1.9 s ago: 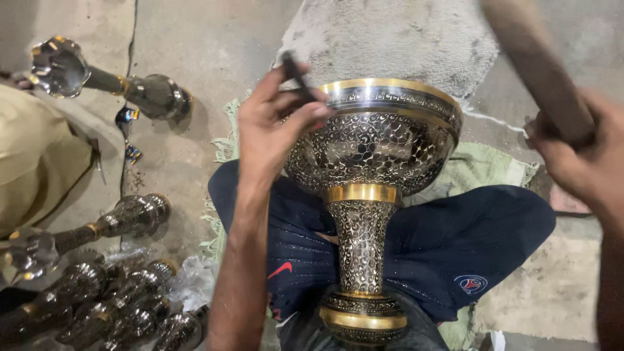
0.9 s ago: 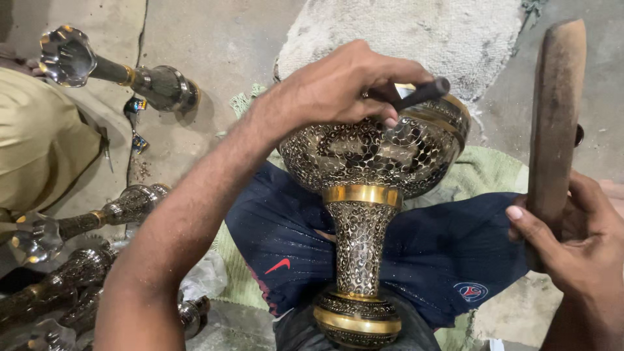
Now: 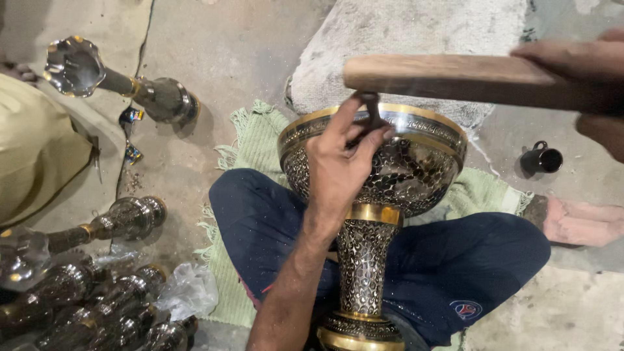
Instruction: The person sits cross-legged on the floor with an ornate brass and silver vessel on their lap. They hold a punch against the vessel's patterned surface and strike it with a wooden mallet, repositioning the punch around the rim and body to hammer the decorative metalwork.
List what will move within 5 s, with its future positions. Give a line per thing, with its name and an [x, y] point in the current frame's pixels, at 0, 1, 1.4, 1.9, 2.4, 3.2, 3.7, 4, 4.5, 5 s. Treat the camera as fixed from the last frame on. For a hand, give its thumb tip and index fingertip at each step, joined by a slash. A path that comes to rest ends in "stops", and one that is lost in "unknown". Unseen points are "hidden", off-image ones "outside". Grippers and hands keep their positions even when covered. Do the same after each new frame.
dark metal punch: [373, 111] [383, 113] [383, 115] [388, 118] [400, 111] [432, 114] [443, 110] [445, 108] [441, 110] [434, 111]
wooden mallet stick: [473, 81] [457, 83] [437, 72] [442, 89] [467, 73] [533, 99] [616, 92] [525, 104] [535, 91] [536, 80]
left hand: [378, 125]/[374, 96] [385, 132]/[375, 98] [385, 135]/[376, 108] [389, 133]/[380, 102] [401, 130]/[399, 101] [421, 137]/[437, 98] [431, 139]/[447, 96] [436, 137]/[449, 95] [431, 137]/[439, 104] [422, 138]/[428, 110]
right hand: [566, 114]/[508, 54] [539, 113]/[496, 50] [529, 120]/[494, 59] [529, 108]/[496, 59] [536, 135]/[523, 71] [563, 163]/[573, 104] [559, 147]/[576, 102] [557, 151]/[571, 92] [552, 148]/[556, 96] [539, 147]/[547, 96]

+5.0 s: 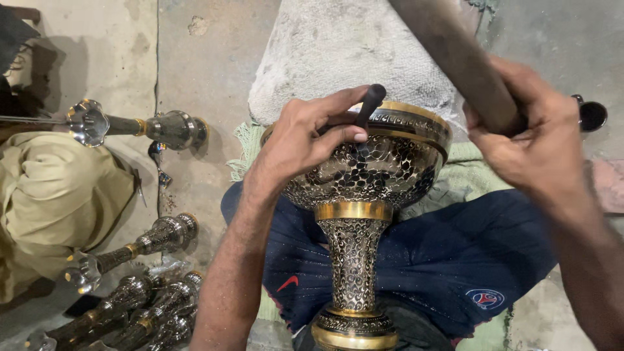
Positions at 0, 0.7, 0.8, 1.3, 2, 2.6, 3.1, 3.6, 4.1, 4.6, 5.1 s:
dark metal punch: [368, 107] [342, 115] [344, 117] [340, 117] [342, 118] [344, 126] [341, 120] [320, 132] [338, 138] [334, 138] [339, 144]
wooden mallet stick: [456, 57] [448, 89] [444, 74] [486, 17] [412, 22] [372, 95] [435, 47] [406, 82] [395, 89] [347, 98] [343, 112]
left hand: [360, 136]/[362, 106] [345, 136]/[341, 99] [343, 136]/[336, 101] [342, 137]/[334, 107] [338, 137]/[337, 114] [335, 139]/[335, 109] [336, 141]/[332, 111] [337, 146]/[327, 121] [344, 149]/[331, 119] [339, 152]/[334, 132] [335, 155]/[335, 135]
right hand: [480, 126]/[469, 71] [494, 135]/[502, 107] [496, 123]/[496, 100] [483, 85]/[476, 58] [468, 105]/[461, 88] [448, 106]/[442, 89] [451, 113]/[441, 93] [483, 118]/[484, 96] [472, 104]/[472, 80] [451, 113]/[444, 89] [438, 118]/[430, 89]

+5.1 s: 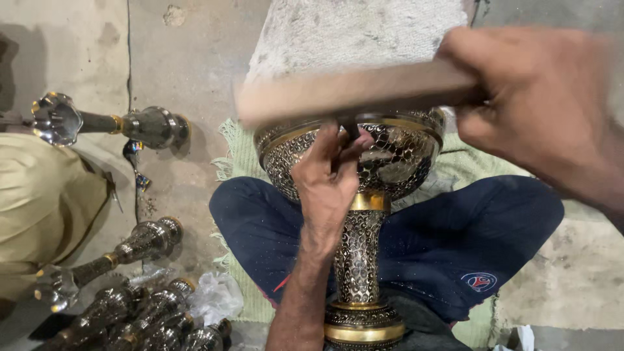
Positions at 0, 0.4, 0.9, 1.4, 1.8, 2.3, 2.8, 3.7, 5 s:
dark metal punch: [351, 129] [350, 124] [349, 131] [311, 105] [385, 152] [380, 154] [384, 148] [387, 152] [401, 148]
wooden mallet stick: [363, 93] [357, 61] [374, 90] [539, 92] [444, 164] [465, 158] [536, 169] [462, 158] [473, 184]
left hand: [346, 141]/[347, 120] [349, 137]/[348, 115] [356, 144]/[351, 127] [333, 134]/[318, 98] [361, 159]/[386, 138] [359, 163]/[383, 142] [367, 163]/[386, 134] [354, 161]/[386, 138] [373, 147]/[411, 132]
right hand: [462, 96]/[458, 65] [460, 94]/[457, 69] [471, 107]/[472, 79] [485, 153]/[507, 105] [458, 225]/[472, 197] [504, 191]/[476, 203] [476, 220]/[500, 190] [472, 218]/[494, 203] [453, 220]/[474, 202]

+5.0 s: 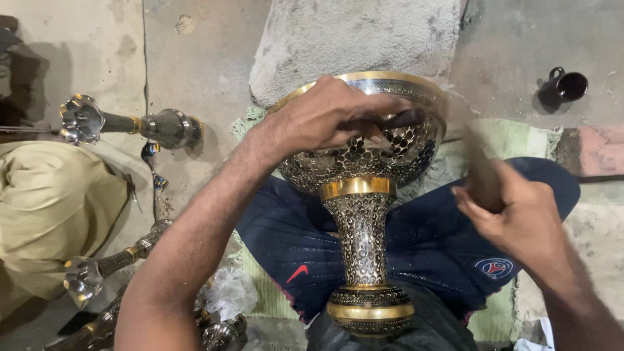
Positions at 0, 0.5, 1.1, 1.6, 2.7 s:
dark metal punch: [401, 120] [402, 125] [400, 125] [407, 124] [413, 123]
wooden mallet stick: [476, 156] [525, 135] [532, 151] [559, 161] [486, 133]
left hand: [374, 122]/[409, 103] [368, 121]/[410, 109] [367, 125]/[406, 112] [382, 126]/[419, 109] [388, 131]/[421, 107]
right hand: [458, 193]/[478, 174] [460, 186]/[480, 173] [466, 191]/[481, 186] [458, 191]/[471, 187] [463, 196]/[484, 188]

